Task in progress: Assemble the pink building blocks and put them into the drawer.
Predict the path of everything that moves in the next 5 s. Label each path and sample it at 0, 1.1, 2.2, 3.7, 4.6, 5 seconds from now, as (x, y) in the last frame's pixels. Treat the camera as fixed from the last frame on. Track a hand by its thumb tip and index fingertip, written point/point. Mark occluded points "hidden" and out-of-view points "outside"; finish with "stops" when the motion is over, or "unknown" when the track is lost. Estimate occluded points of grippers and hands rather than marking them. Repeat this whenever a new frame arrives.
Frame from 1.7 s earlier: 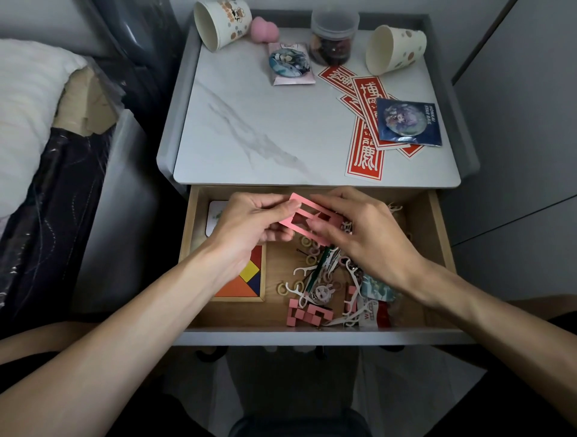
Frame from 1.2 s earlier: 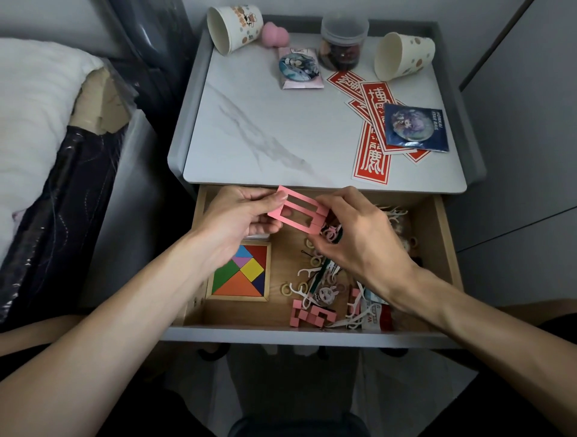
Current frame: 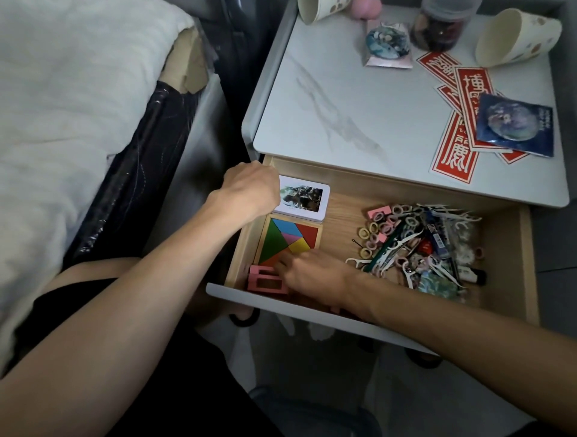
small pink block assembly: hidden hidden (416, 281) (366, 244) (384, 245) (387, 242)
pink notched block pieces: (358, 306) (358, 306) (358, 306) (359, 309) (397, 241) (405, 232)
left hand: (268, 193)/(262, 190) (282, 191)/(264, 188) (329, 281)/(357, 296) (357, 251)/(360, 238) (369, 244)/(373, 237) (372, 234)/(377, 234)
right hand: (288, 276)/(275, 268) (287, 279)/(267, 266) (400, 283)/(409, 276) (350, 305)/(345, 302) (375, 241)/(379, 236) (383, 219)/(380, 220)

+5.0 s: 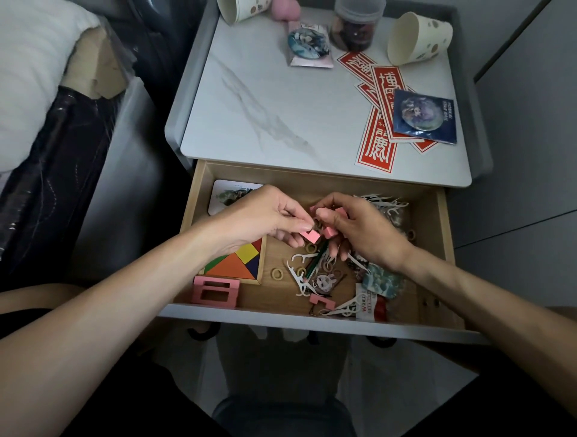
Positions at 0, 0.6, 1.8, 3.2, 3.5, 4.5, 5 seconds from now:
small pink block assembly: (310, 235) (309, 216) (308, 209) (314, 215) (313, 213) (290, 207) (252, 288)
left hand: (307, 229)/(313, 228) (303, 211)/(305, 208) (301, 202)/(302, 197) (310, 212)/(314, 204) (307, 211)/(312, 205) (285, 208)/(287, 205) (218, 189)/(195, 183)
right hand: (317, 213)/(315, 214) (313, 216)/(311, 214) (316, 210)/(308, 202) (318, 201)/(313, 197) (316, 202)/(314, 192) (296, 232)/(293, 187) (258, 299)/(243, 273)

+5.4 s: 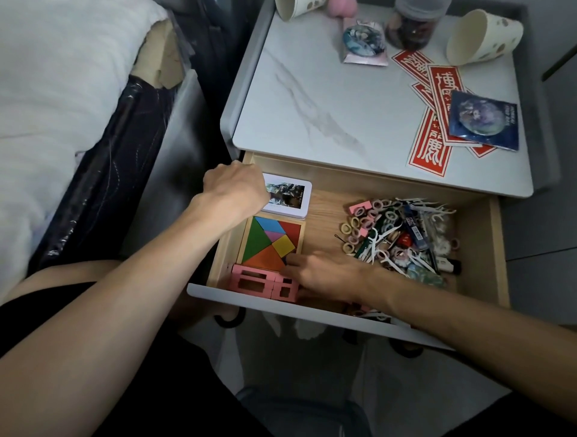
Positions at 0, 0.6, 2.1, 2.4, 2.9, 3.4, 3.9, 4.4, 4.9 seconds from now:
small pink block assembly: (360, 208) (360, 208) (360, 208) (363, 203) (350, 204) (354, 196) (357, 187) (344, 185) (345, 203)
pink notched block piece: hidden hidden hidden (383, 287) (402, 231) (394, 222) (387, 213) (378, 203) (369, 205)
left hand: (259, 191)/(246, 184) (270, 191)/(248, 185) (345, 223)/(361, 204) (349, 206)/(366, 201) (345, 208)/(354, 207) (351, 205)/(350, 201) (352, 201)/(349, 188) (345, 203)/(350, 187) (355, 217)/(350, 205)
right hand: (289, 284)/(274, 268) (293, 280)/(272, 268) (365, 300)/(359, 288) (374, 290)/(370, 289) (383, 220)/(366, 218) (362, 226)/(354, 223) (363, 222)/(358, 213) (354, 210)/(354, 208) (375, 190)/(364, 204)

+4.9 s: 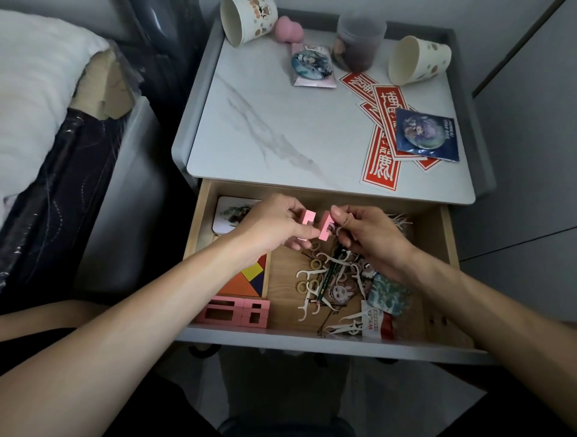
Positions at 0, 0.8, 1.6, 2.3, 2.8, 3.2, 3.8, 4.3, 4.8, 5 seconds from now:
small pink block assembly: (307, 222) (312, 216) (315, 220) (313, 228) (318, 218) (327, 209) (327, 204) (325, 208) (323, 209) (320, 213)
pink notched block piece: (325, 225) (331, 210) (334, 221) (340, 193) (332, 199) hidden hidden hidden hidden hidden
left hand: (316, 236)/(310, 224) (322, 227)/(321, 217) (324, 237)/(325, 223) (326, 240)/(329, 226) (326, 210)/(328, 207) (322, 204)/(327, 202) (315, 197)/(320, 193) (321, 200)/(319, 195) (317, 204)/(316, 197) (313, 208)/(312, 198)
right hand: (332, 208)/(324, 222) (354, 215)/(348, 207) (334, 223)/(338, 218) (353, 194)/(347, 204) (345, 203)/(337, 210) (336, 209)/(334, 212) (337, 204)/(331, 196) (334, 205)/(327, 203) (345, 190)/(345, 198) (336, 206)/(344, 208)

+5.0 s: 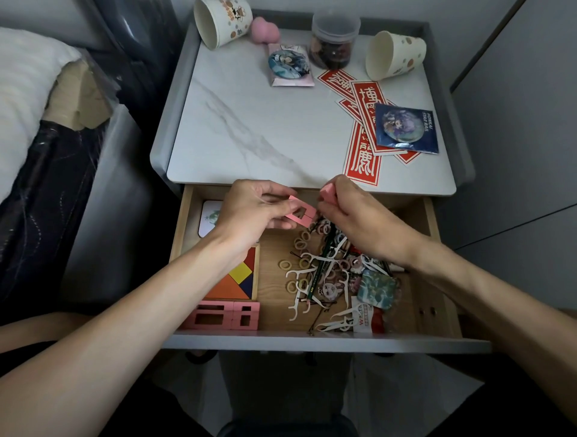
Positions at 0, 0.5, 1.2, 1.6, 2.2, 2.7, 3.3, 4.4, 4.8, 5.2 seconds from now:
small pink block assembly: (302, 212) (305, 219) (308, 212) (306, 207) (297, 207) (273, 213) (235, 272) (202, 315) (196, 315) (197, 315)
left hand: (295, 207)/(293, 198) (301, 215)/(297, 204) (305, 212)/(304, 201) (300, 209)/(301, 200) (292, 206)/(293, 198) (267, 216)/(271, 210) (193, 193)/(178, 194) (172, 215)/(183, 208) stops
right hand: (316, 204)/(325, 206) (310, 204)/(321, 199) (314, 198)/(307, 191) (308, 205)/(303, 181) (306, 232)/(304, 185) (284, 233)/(279, 191) (239, 292)/(238, 251) (216, 308)/(205, 298) (213, 304)/(203, 304) (212, 312)/(199, 296)

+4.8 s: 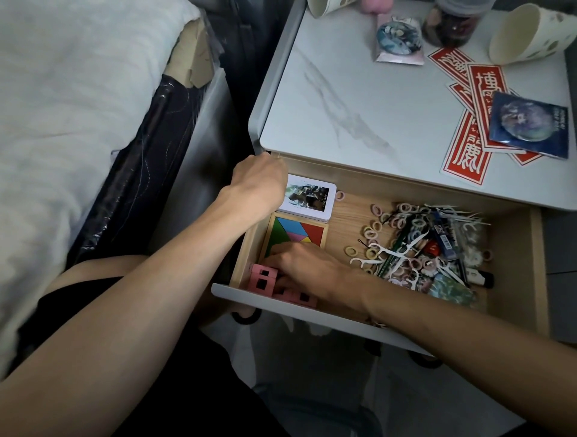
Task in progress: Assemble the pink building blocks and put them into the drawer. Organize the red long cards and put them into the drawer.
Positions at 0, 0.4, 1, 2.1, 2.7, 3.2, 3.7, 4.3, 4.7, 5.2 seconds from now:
pile of floss picks, rings and clutter: (422, 252) (422, 252) (428, 268) (432, 270) (430, 270) (431, 269) (424, 275) stops
blue badge packet: (528, 124) (528, 124) (528, 124) (528, 124) (528, 124) (528, 124) (528, 124) (495, 120) (449, 158) (553, 132)
red long cards: (477, 114) (477, 114) (477, 114) (477, 114) (477, 114) (477, 114) (477, 114) (473, 110) (435, 116) (429, 121)
left hand: (259, 182)/(268, 178) (261, 185)/(269, 178) (307, 182)/(295, 187) (321, 182)/(309, 181) (323, 178)/(310, 177) (331, 175)/(319, 174) (364, 155)/(358, 160) (390, 141)/(392, 117) (423, 211)/(433, 132) (408, 192)/(424, 129)
right hand: (278, 273)/(269, 271) (277, 281)/(266, 263) (349, 224)/(345, 194) (385, 281)/(385, 278) (381, 242)/(381, 212) (365, 276)/(363, 255) (412, 192)/(411, 178) (466, 126)/(501, 93) (422, 167)/(448, 112) (429, 145)/(447, 102)

